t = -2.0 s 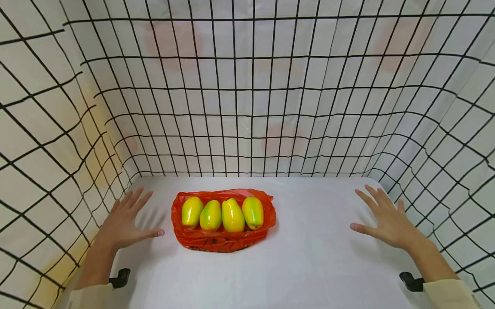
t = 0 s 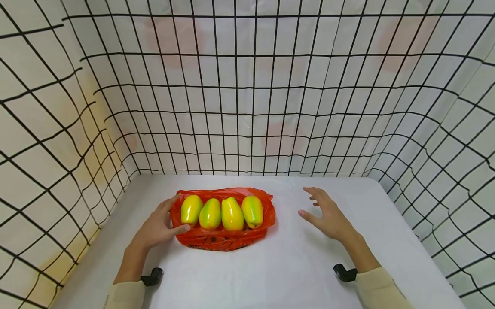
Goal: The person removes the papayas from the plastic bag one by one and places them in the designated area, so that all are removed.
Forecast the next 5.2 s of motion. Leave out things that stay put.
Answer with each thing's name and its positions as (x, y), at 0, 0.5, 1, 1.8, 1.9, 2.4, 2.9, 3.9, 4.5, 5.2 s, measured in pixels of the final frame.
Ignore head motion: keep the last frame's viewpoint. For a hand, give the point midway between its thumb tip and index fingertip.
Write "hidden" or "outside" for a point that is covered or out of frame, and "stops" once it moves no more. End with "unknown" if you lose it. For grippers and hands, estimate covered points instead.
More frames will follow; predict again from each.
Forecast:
yellow-green papaya: (252, 211) (252, 211) (252, 211) (252, 211) (252, 211) (252, 209) (252, 210) (258, 207) (269, 205) (285, 207)
right hand: (304, 200) (284, 203) (266, 205) (258, 205) (258, 206) (253, 207) (252, 209) (260, 205) (270, 204) (287, 205)

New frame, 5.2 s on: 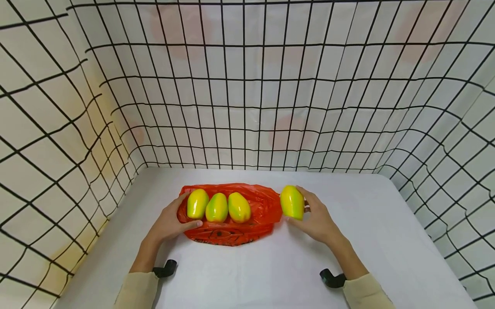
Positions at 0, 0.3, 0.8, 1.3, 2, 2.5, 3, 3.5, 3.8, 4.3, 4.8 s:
yellow-green papaya: (292, 203) (296, 206) (298, 211) (297, 212) (292, 214) stops
right hand: (294, 202) (297, 205) (299, 209) (299, 210) (298, 210) (297, 211) (301, 206) (307, 197) (306, 194) (296, 191) (280, 191)

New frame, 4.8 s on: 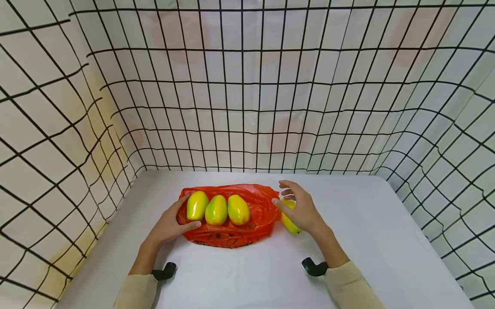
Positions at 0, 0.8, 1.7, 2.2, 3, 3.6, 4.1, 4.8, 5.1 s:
yellow-green papaya: (238, 209) (238, 209) (238, 208) (238, 208) (245, 208) (256, 207) (268, 203) (287, 201) (294, 200)
right hand: (279, 192) (251, 199) (239, 206) (239, 207) (245, 207) (257, 206) (268, 203) (288, 201) (295, 200)

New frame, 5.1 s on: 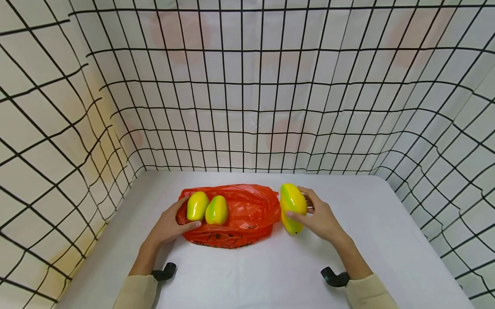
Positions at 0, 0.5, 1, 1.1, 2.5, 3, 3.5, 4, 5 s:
yellow-green papaya: (294, 200) (305, 200) (313, 206) (314, 208) (313, 215) stops
right hand: (295, 200) (307, 199) (315, 205) (316, 207) (314, 214) (315, 214) (320, 210) (323, 207) (314, 198)

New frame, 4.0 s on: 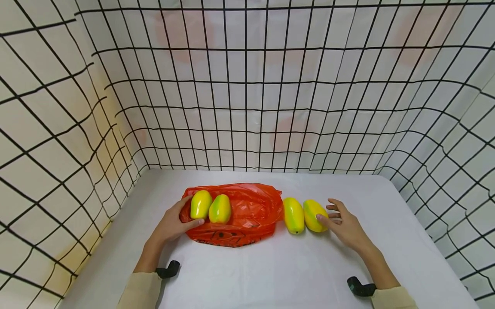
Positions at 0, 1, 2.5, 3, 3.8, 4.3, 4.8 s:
right hand: (326, 207) (318, 198) (268, 189) (248, 194) (223, 207) stops

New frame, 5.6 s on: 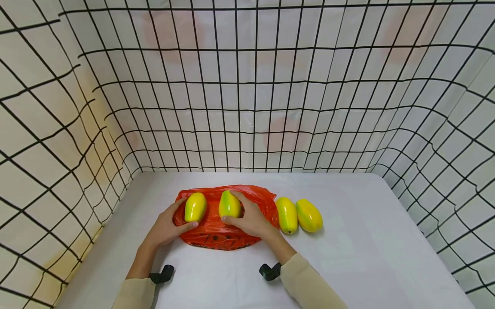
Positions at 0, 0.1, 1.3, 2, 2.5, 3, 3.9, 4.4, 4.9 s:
yellow-green papaya: (230, 205) (233, 204) (265, 195) (288, 192) (304, 191) (321, 194) (332, 207) (332, 212) (332, 214)
right hand: (230, 203) (233, 202) (266, 193) (290, 190) (305, 190) (322, 192) (332, 203) (331, 209) (332, 211)

